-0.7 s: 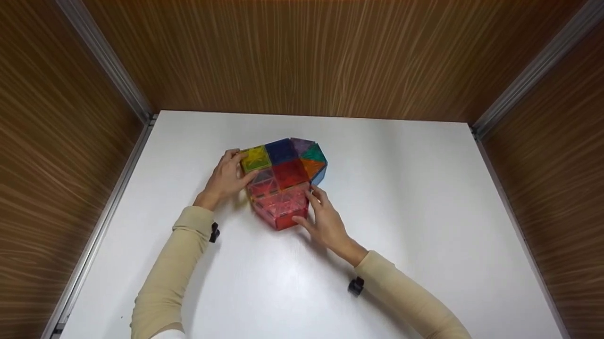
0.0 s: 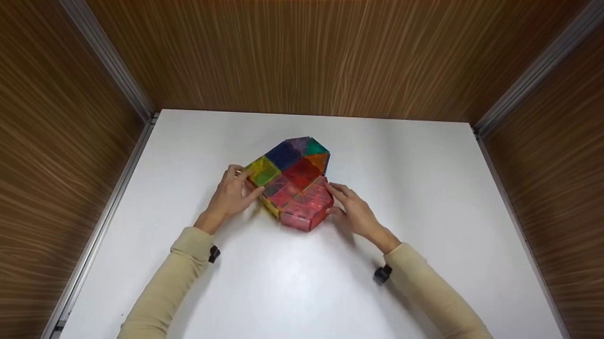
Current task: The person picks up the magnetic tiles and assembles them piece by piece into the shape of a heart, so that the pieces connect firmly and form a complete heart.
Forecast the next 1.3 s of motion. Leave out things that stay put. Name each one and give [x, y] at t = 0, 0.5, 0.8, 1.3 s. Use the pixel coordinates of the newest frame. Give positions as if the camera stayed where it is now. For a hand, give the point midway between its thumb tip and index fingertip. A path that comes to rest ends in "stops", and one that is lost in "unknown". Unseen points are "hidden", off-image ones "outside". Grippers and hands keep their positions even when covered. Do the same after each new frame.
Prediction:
right hand: [330, 195] [338, 204] [324, 217] [333, 212]

